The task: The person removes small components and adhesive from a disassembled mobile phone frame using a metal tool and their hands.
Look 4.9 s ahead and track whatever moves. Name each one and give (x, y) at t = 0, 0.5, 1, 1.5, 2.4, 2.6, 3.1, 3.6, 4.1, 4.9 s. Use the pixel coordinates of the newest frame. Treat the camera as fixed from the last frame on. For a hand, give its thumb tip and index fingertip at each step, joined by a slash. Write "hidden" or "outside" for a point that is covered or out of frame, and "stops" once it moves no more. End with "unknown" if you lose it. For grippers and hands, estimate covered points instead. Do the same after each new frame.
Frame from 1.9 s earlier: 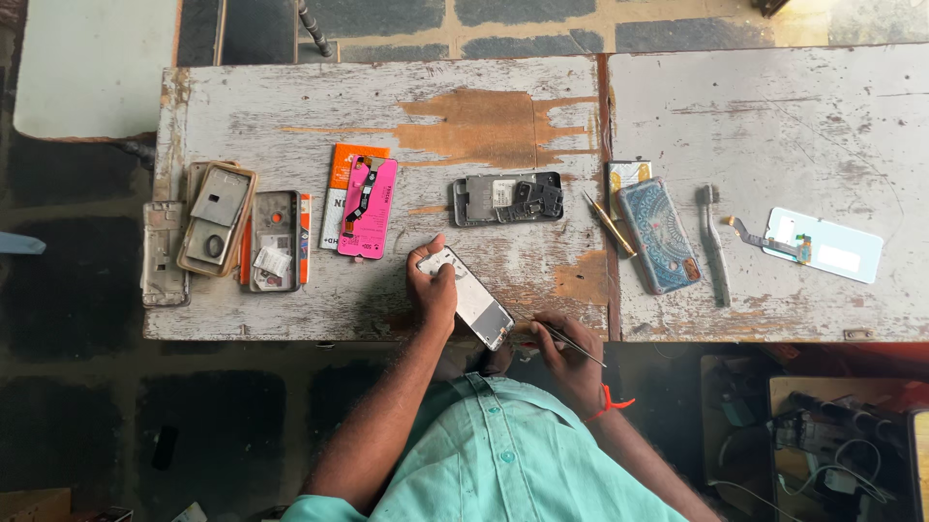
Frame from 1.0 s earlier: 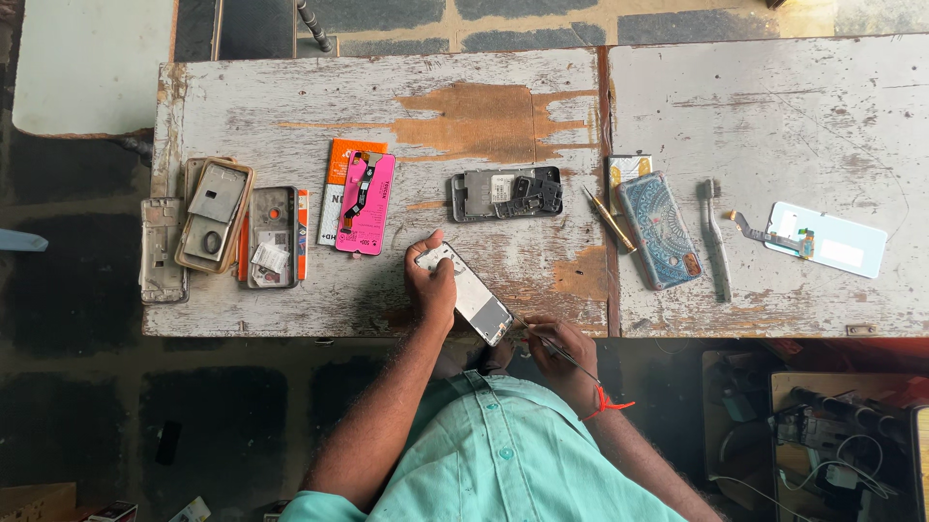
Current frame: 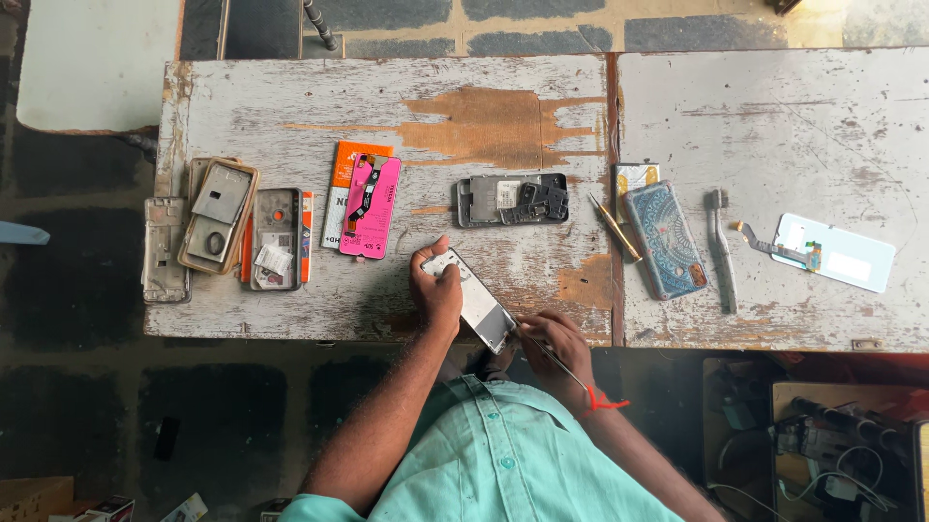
metal tweezers: (556, 360) (531, 331) (536, 333) (535, 329) (518, 310) (511, 298) (506, 299) (488, 278) (570, 261) (515, 286)
left hand: (453, 270)/(442, 249) (452, 266)/(441, 246) (450, 265)/(441, 242) (452, 266)/(444, 248) (454, 264)/(446, 247) (455, 263)/(447, 247) (453, 265)/(445, 247) (456, 268)/(448, 251) (436, 269)/(434, 244) (450, 295)/(447, 271)
right hand: (520, 336)/(527, 331) (503, 317)/(506, 306) (502, 313)/(505, 302) (504, 315)/(506, 300) (491, 294)/(492, 283) (486, 284)/(486, 273) (483, 285)/(489, 278) (473, 270)/(477, 265) (549, 274)/(539, 276) (496, 294)/(501, 292)

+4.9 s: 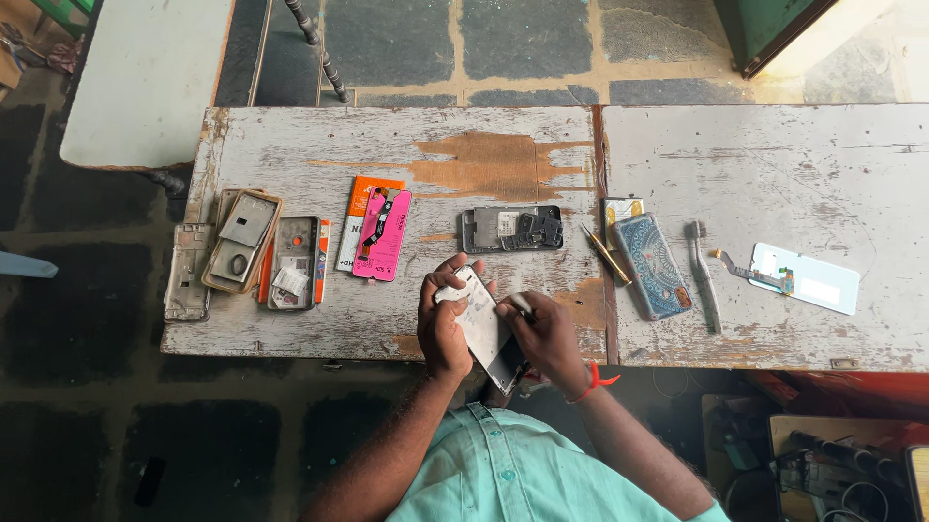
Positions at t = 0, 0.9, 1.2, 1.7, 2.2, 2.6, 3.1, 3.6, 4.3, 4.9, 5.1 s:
white and grey phone frame: (483, 328) (480, 342) (475, 339) (483, 342) (483, 333) (473, 314) stops
metal tweezers: (520, 304) (496, 293) (489, 294) (502, 292) (540, 300) (577, 372) (568, 376) (563, 382) (566, 361) (562, 364) (555, 358)
left hand: (461, 307)/(459, 285) (470, 272)/(476, 266) (449, 266)/(461, 272) (460, 267)/(472, 272) (469, 278)/(466, 275) (446, 277)/(443, 263) (449, 278)/(448, 263) stops
right hand: (502, 311)/(507, 310) (539, 314)/(525, 296) (574, 299)/(566, 288) (544, 311)/(543, 312) (532, 306)/(527, 300) (545, 357)/(542, 344) (535, 361)/(534, 348) (534, 363)/(531, 350) (536, 345)/(534, 335) (529, 348)/(529, 336) (521, 342)/(523, 329)

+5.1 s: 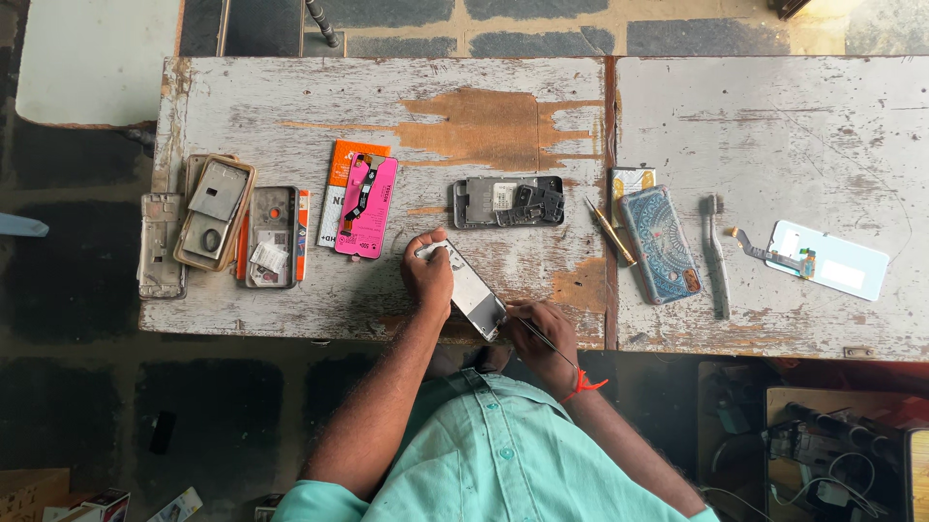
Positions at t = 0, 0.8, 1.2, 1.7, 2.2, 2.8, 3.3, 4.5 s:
white and grey phone frame: (464, 290) (463, 287) (463, 290) (462, 292) (464, 296) (459, 305) (458, 315) (466, 311)
metal tweezers: (549, 344) (522, 319) (496, 291) (486, 282) (487, 277) (531, 281) (541, 296) (541, 296)
grey toothbrush: (718, 257) (718, 257) (718, 257) (718, 257) (718, 257) (718, 257) (717, 247) (485, 303)
left hand: (440, 252)/(442, 239) (438, 251)/(439, 237) (439, 253)/(442, 238) (437, 254)/(442, 241) (440, 257)/(443, 243) (424, 261)/(437, 247) (437, 275)/(435, 259) (453, 276)/(454, 257)
right hand: (513, 327)/(515, 314) (492, 299)/(491, 291) (471, 275)/(468, 267) (469, 272)/(465, 264) (463, 262)/(458, 254) (530, 301)/(553, 308) (714, 254)/(733, 246) (508, 340)/(492, 305)

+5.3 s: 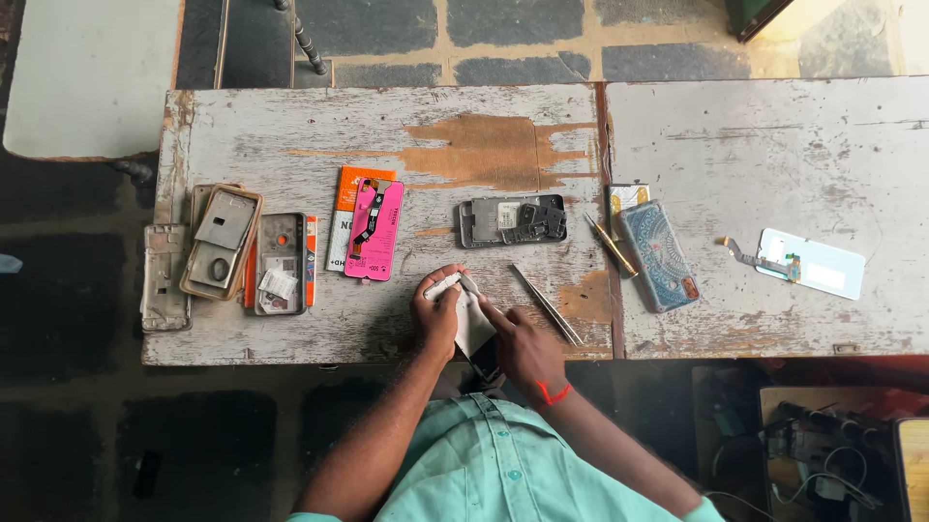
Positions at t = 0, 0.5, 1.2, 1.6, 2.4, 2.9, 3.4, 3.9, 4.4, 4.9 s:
white and grey phone frame: (467, 325) (471, 330) (489, 346) (496, 363) (464, 354) (406, 370) (398, 372) (474, 353) (487, 357) (493, 358)
metal tweezers: (547, 303) (547, 303) (547, 303) (547, 303) (533, 295) (449, 353) (441, 357) (547, 312) (589, 347) (552, 356)
grey toothbrush: (483, 304) (542, 380) (545, 331) (536, 346) (617, 302) stops
left hand: (457, 289)/(458, 270) (455, 293)/(455, 272) (444, 288)/(460, 274) (445, 301)/(488, 283) (406, 299)/(453, 292) (354, 300)/(425, 297) (349, 304)/(417, 300) (425, 281)/(487, 287) (434, 295)/(482, 305) (474, 318)/(475, 295)
right hand: (510, 348)/(492, 310) (551, 397)/(531, 355) (540, 344)/(529, 324) (541, 363)/(538, 340) (550, 327)/(556, 314) (460, 335)/(452, 316) (552, 314)/(580, 271) (546, 337)/(541, 332) (538, 334)/(537, 324) (512, 337)/(516, 321)

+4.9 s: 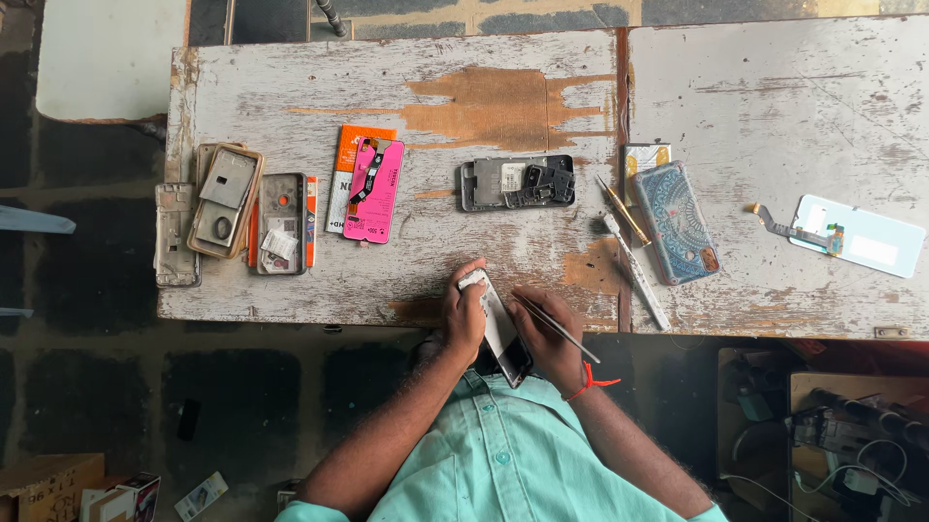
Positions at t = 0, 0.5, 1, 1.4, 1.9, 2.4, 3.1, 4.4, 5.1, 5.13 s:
metal tweezers: (557, 328) (539, 337) (537, 342) (540, 346) (533, 345) (521, 316) (526, 308) (523, 306) (528, 316) (528, 316)
right hand: (513, 308)/(518, 290) (503, 312)/(507, 299) (502, 316)/(505, 308) (504, 316)/(506, 310) (503, 319)/(500, 307) (491, 300)/(493, 291) (488, 289)/(492, 284) (488, 287)/(493, 281) (493, 299)/(497, 290) (493, 299)/(497, 290)

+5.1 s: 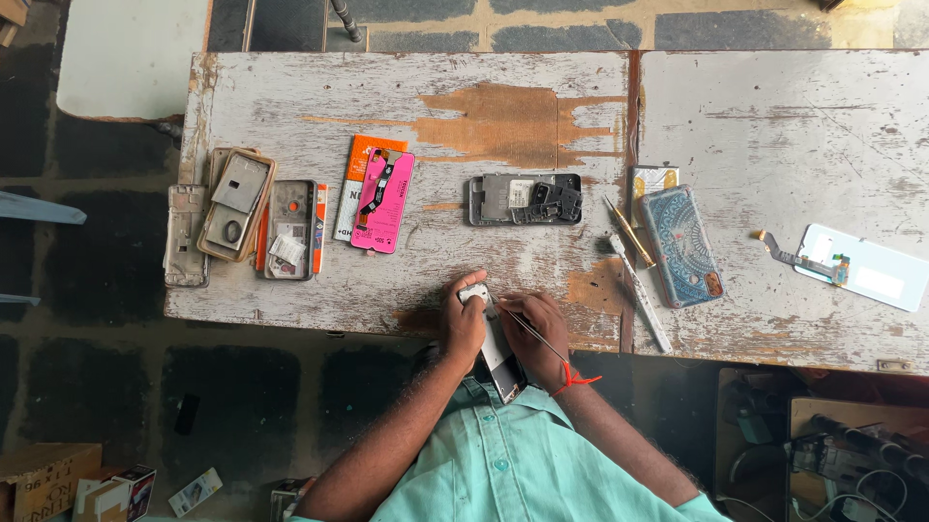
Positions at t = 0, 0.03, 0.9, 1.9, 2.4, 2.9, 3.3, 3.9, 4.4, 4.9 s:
white and grey phone frame: (493, 342) (493, 342) (496, 343) (497, 343) (497, 342) (497, 340) (505, 345) (516, 358) (526, 347) (498, 347)
metal tweezers: (534, 334) (534, 333) (535, 337) (539, 336) (529, 335) (570, 317) (548, 291) (561, 296) (567, 288) (585, 274)
left hand: (476, 300)/(483, 277) (476, 300)/(483, 277) (478, 298)/(485, 277) (481, 299)/(485, 277) (479, 299)/(485, 276) (481, 301)/(486, 275) (483, 309)/(497, 271) (502, 329)/(520, 283) (510, 318)/(527, 270) (460, 271)/(509, 265)
right hand: (500, 315)/(504, 306) (500, 314)/(504, 306) (502, 313)/(506, 303) (504, 313)/(508, 304) (497, 308)/(504, 305) (538, 288)/(539, 291) (521, 309)/(511, 301) (530, 295)/(525, 317) (532, 291)/(536, 281) (559, 276)/(560, 303)

